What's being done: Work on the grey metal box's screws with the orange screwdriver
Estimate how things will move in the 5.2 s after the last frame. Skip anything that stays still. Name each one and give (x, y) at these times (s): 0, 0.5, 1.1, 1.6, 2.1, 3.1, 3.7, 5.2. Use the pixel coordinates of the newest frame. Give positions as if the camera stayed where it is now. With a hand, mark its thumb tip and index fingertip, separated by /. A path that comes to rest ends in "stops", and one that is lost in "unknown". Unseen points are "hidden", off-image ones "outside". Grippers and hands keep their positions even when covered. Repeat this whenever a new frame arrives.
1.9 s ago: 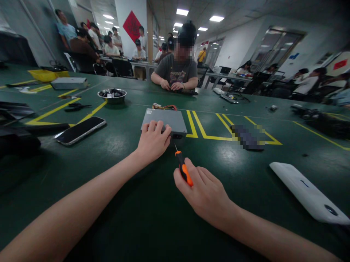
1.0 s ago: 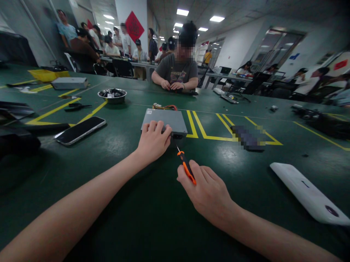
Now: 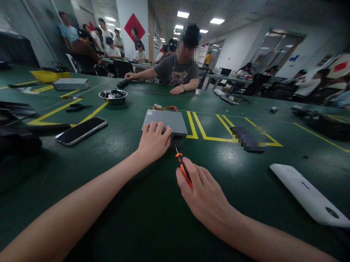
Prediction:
orange and black screwdriver: (181, 162) (180, 161) (182, 160) (182, 160) (180, 162) (190, 162) (199, 157) (195, 161)
right hand: (185, 181)/(177, 170) (186, 182)/(175, 173) (184, 179)/(179, 169) (185, 179)/(178, 169) (185, 182)/(174, 174) (195, 179)/(191, 170) (203, 172)/(200, 165) (204, 181)/(194, 168)

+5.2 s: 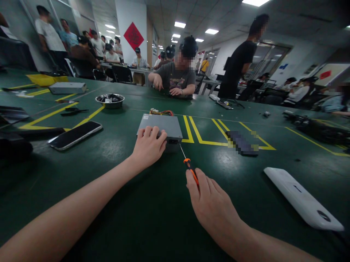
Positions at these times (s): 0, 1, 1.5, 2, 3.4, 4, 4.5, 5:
right hand: (198, 186)/(188, 173) (198, 185)/(187, 172) (194, 187)/(183, 179) (195, 185)/(185, 176) (190, 183)/(186, 173) (194, 185)/(182, 175) (193, 185)/(183, 176) (193, 181)/(187, 174)

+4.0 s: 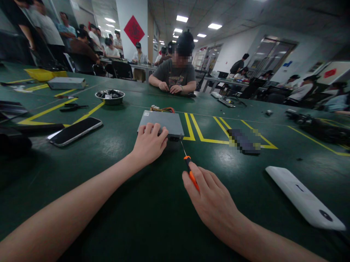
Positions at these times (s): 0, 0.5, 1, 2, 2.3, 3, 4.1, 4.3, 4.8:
orange and black screwdriver: (189, 164) (188, 164) (190, 163) (180, 162) (179, 163) (175, 165) (175, 164) (176, 162) (173, 163)
right hand: (197, 183)/(184, 173) (195, 183)/(184, 174) (196, 180)/(189, 172) (189, 179)/(179, 171) (188, 180)/(179, 172) (171, 188)/(170, 177) (179, 185)/(167, 175) (177, 182)/(172, 173) (177, 187)/(167, 176)

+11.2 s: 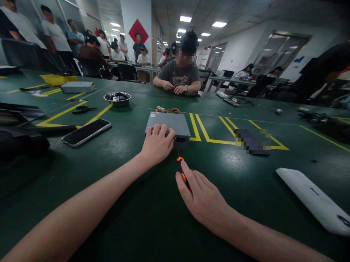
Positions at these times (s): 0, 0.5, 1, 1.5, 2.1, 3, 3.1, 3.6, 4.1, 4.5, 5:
orange and black screwdriver: (182, 164) (181, 166) (186, 163) (183, 161) (183, 159) (200, 157) (200, 157) (200, 157) (196, 161) (198, 162) (201, 160)
right hand: (186, 185)/(178, 176) (182, 186)/(175, 175) (185, 188)/(180, 174) (185, 187)/(178, 175) (181, 180)/(183, 173) (204, 181)/(200, 173) (204, 181)/(200, 173) (204, 182)/(200, 175) (199, 183)/(192, 174) (203, 181)/(196, 170) (205, 177)/(201, 166)

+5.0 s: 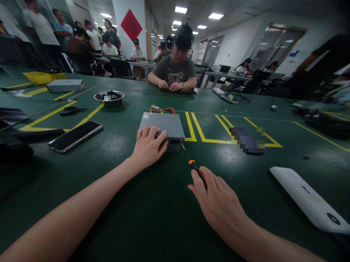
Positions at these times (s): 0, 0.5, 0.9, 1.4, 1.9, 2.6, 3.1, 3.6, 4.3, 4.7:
right hand: (197, 184)/(193, 172) (190, 181)/(192, 170) (203, 171)/(194, 161) (202, 185)/(195, 179) (204, 176)/(197, 170) (201, 188)/(190, 178) (199, 186)/(192, 175) (198, 187)/(189, 177) (202, 189)/(189, 177) (202, 189)/(190, 176)

